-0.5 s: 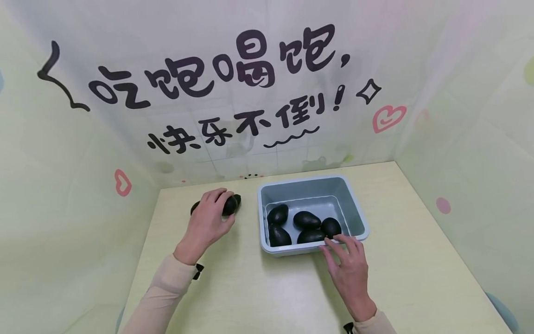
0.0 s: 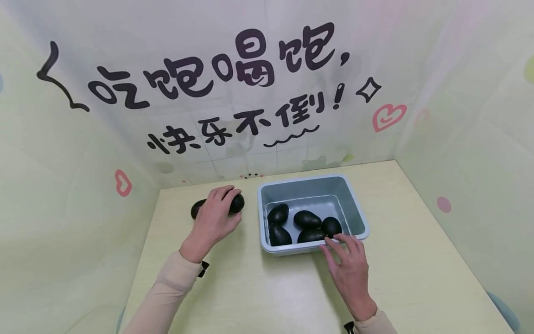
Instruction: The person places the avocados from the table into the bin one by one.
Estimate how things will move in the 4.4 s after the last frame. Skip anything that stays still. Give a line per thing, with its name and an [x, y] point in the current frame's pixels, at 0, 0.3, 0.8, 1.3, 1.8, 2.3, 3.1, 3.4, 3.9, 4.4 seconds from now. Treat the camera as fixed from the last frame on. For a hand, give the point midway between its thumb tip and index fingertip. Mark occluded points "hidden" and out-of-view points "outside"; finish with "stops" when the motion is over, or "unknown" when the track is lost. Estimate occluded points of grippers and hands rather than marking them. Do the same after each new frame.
dark avocado: [234, 203] [241, 203] [250, 205] [257, 206] [262, 207] [268, 210] [275, 210] [278, 208] [284, 211] [290, 212]
left hand: [233, 202] [240, 202] [249, 205] [256, 208] [260, 207] [266, 212] [273, 214] [274, 212] [281, 213] [288, 208]

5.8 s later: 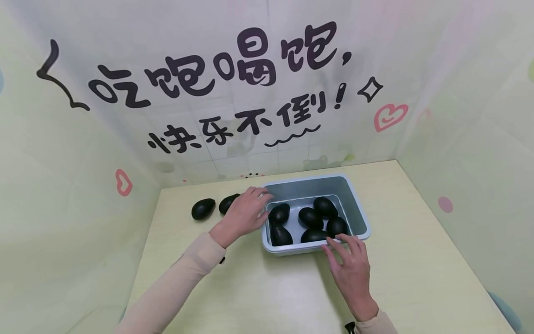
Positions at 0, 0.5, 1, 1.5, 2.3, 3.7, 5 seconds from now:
left hand: [262, 204] [254, 204] [252, 204] [248, 205] [233, 203] [228, 200] [228, 201]

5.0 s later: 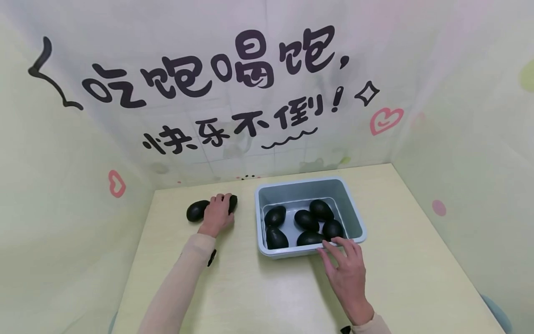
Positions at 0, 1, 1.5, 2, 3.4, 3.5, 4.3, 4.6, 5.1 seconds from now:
dark avocado: [227, 205] [225, 204] [226, 204] [226, 203] [235, 204] stops

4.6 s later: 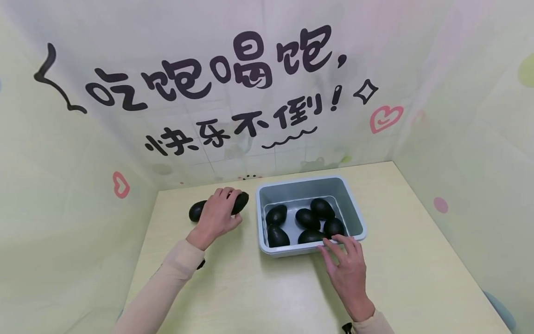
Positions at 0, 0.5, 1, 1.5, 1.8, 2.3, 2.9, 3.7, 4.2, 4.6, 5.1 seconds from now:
dark avocado: [238, 203] [238, 204] [240, 203] [245, 203] [247, 202] [253, 203] [263, 204] [270, 203] [277, 202] [278, 207] [280, 211]
left hand: [232, 202] [232, 203] [234, 203] [239, 202] [241, 202] [246, 203] [256, 203] [264, 202] [272, 201] [272, 205] [274, 210]

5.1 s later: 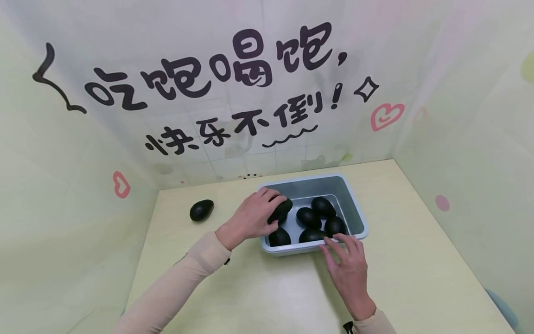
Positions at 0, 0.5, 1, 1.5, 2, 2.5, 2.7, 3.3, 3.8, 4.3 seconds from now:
dark avocado: [280, 210] [281, 211] [281, 212] [284, 210] [292, 204] stops
left hand: [275, 209] [275, 210] [276, 212] [278, 210] [275, 205] [268, 205] [266, 206] [259, 207] [253, 207] [243, 205]

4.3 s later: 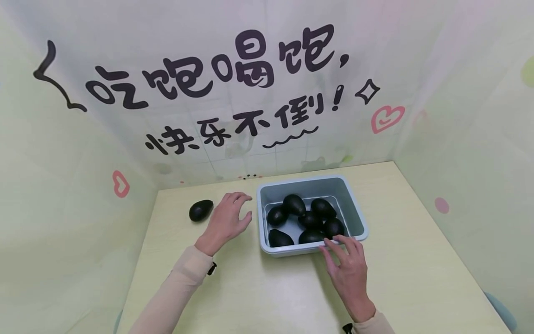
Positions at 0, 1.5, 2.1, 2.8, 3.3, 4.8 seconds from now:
left hand: [243, 205] [214, 208] [207, 209] [203, 206] [197, 206] [198, 207]

